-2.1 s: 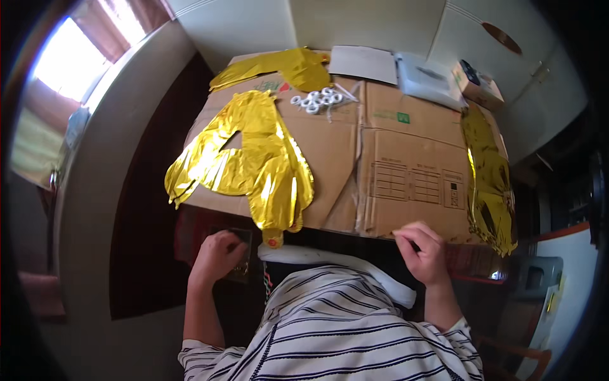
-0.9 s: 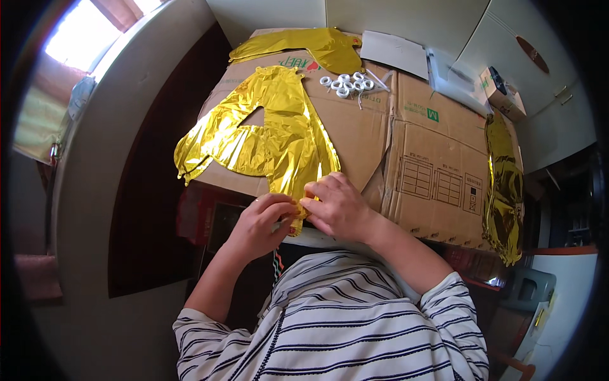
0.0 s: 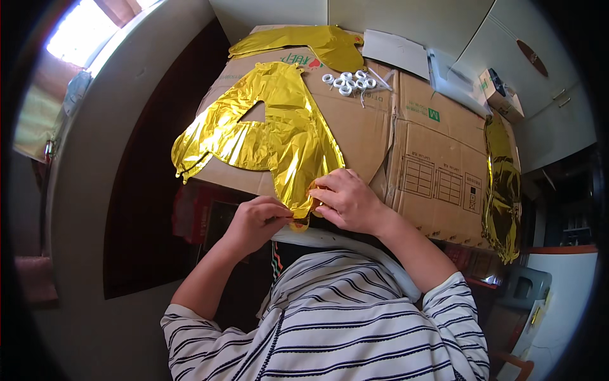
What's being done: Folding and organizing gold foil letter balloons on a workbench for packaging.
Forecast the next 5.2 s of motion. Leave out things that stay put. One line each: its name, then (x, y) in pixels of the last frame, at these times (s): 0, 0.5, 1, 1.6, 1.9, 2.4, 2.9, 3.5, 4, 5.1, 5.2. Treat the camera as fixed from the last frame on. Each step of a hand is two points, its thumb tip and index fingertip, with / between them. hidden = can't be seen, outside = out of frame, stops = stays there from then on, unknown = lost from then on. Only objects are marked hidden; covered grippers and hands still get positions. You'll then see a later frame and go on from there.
gold foil letter A balloon: (276, 131) (276, 132) (277, 130) (276, 131) (276, 130) (274, 127) (265, 123) (252, 121) (233, 120) (243, 144) (221, 124)
left hand: (288, 220)/(289, 214) (294, 198)/(285, 201) (283, 149)/(279, 156) (261, 152)/(257, 136) (310, 198)/(308, 141) (265, 138)/(264, 127) (240, 125)/(240, 125) (216, 121)/(212, 113) (289, 116)/(286, 94) (263, 96)/(254, 84) (282, 96)/(275, 75)
right hand: (320, 211)/(315, 195) (313, 228)/(308, 212) (314, 225)/(310, 209) (312, 207)/(316, 194) (309, 185)/(302, 165) (310, 188)/(313, 175) (310, 164)/(312, 150) (304, 156)/(307, 139) (301, 133)/(304, 126) (296, 116)/(299, 103) (297, 113)/(301, 107)

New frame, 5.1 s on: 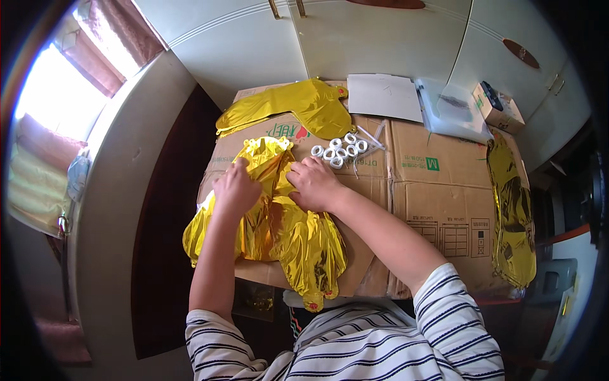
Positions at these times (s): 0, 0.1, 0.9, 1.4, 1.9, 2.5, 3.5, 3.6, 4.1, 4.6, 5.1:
gold foil letter A balloon: (249, 217) (224, 200) (256, 206) (257, 202) (249, 204) (247, 203) (240, 213) (237, 214) (225, 225) (218, 225) (210, 224)
left hand: (257, 180)/(246, 166) (275, 176)/(264, 154) (273, 160)/(268, 151) (274, 152)/(265, 159) (255, 152)/(252, 152) (252, 151)/(247, 154) (213, 178)/(218, 175) (208, 186)/(212, 184) (183, 209)/(192, 206) (184, 202)/(189, 210) (179, 191)/(184, 196)
right hand: (293, 193)/(294, 179) (294, 190)/(297, 181) (294, 165)/(293, 164) (291, 165)/(294, 158) (292, 168)/(292, 157) (281, 164)/(283, 162) (269, 186)/(268, 173) (270, 186)/(268, 174) (271, 185)/(268, 172) (263, 194)/(256, 171) (260, 231)/(249, 190)

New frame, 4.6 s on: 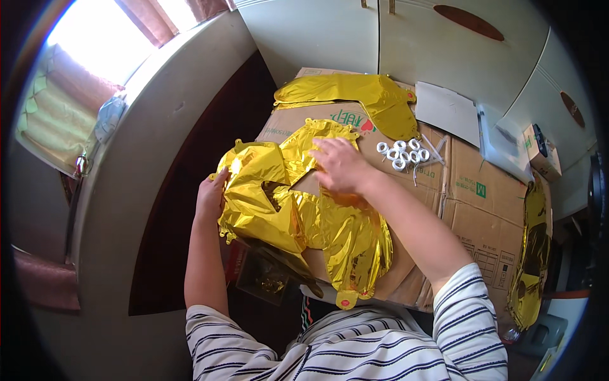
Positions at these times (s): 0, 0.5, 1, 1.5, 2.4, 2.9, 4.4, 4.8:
gold foil letter A balloon: (255, 198) (247, 196) (230, 207) (224, 197) (197, 212) (203, 217) (292, 226) (291, 230)
left hand: (224, 167)/(227, 176) (221, 154)/(225, 160) (203, 159)/(204, 164) (179, 168)/(181, 172) (148, 211)/(150, 212) (149, 211)/(154, 213) (229, 201)/(231, 195) (228, 199)/(230, 194)
right hand: (315, 177)/(312, 152) (304, 215)/(300, 170) (304, 215)/(301, 170) unknown

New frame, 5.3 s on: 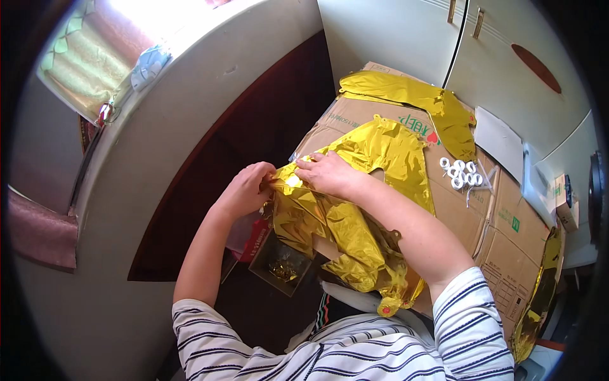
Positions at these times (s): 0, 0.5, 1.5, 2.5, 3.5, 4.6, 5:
gold foil letter A balloon: (335, 227) (289, 230) (284, 234) (291, 243) (311, 279) (531, 291) (519, 282)
left hand: (268, 186)/(273, 174) (254, 202)/(266, 194) (265, 220)/(274, 206) (288, 231)/(289, 216) (272, 277)/(280, 265) (476, 275)/(504, 223) (472, 380)/(494, 370)
right hand: (311, 182)/(298, 171) (320, 190)/(301, 171) (315, 187)/(299, 174) (314, 189)/(299, 173) (308, 182)/(293, 159) (585, 225)/(583, 218) (557, 240)/(556, 236)

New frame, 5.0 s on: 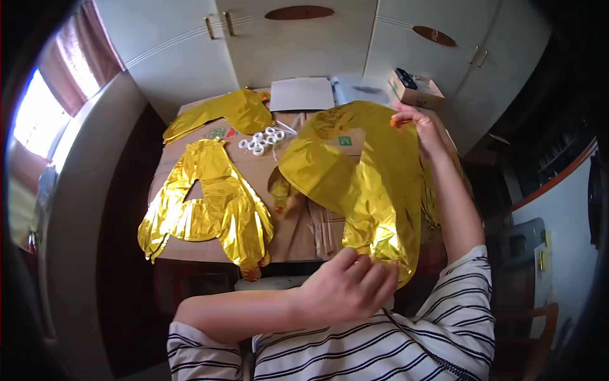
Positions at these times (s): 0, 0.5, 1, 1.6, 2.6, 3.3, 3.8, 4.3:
gold foil letter A balloon: (357, 176) (365, 181) (366, 180) (369, 162) (354, 177) (352, 178) (378, 175) (378, 175)
long gold foil letter balloon: (434, 195) (434, 195) (434, 195) (434, 195) (434, 195) (434, 195) (434, 195) (432, 176)
left hand: (373, 286)/(389, 262) (275, 182)/(278, 152) (276, 167)/(272, 147) (294, 177)/(290, 172) (277, 205)/(265, 191) (307, 197)/(310, 175) (303, 190)/(301, 164) (374, 160)/(376, 148)
right hand: (400, 119)/(394, 117) (400, 141)/(387, 133) (388, 131)/(389, 112) (394, 122)/(391, 101) (370, 136)/(366, 124) (360, 143)/(357, 139) (392, 133)/(390, 134) (413, 134)/(421, 138)

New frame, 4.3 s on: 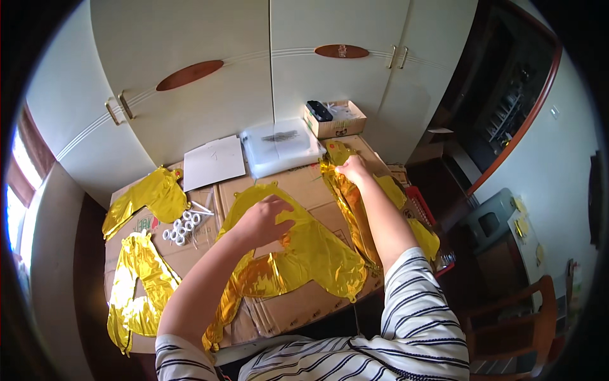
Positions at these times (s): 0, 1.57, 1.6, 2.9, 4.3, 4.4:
long gold foil letter balloon: (366, 205) (362, 194) (367, 197) (504, 271) (253, 275) (256, 271)
left hand: (289, 224)/(289, 209) (326, 169)/(317, 153) (327, 170)/(318, 152) (350, 194)/(349, 174) (267, 282)/(242, 256) (267, 293)/(239, 257)
right hand: (336, 167)/(345, 167) (371, 153)/(371, 155) (376, 152)/(375, 154) (551, 253)/(547, 243) (239, 187)/(247, 186) (242, 192)/(251, 192)

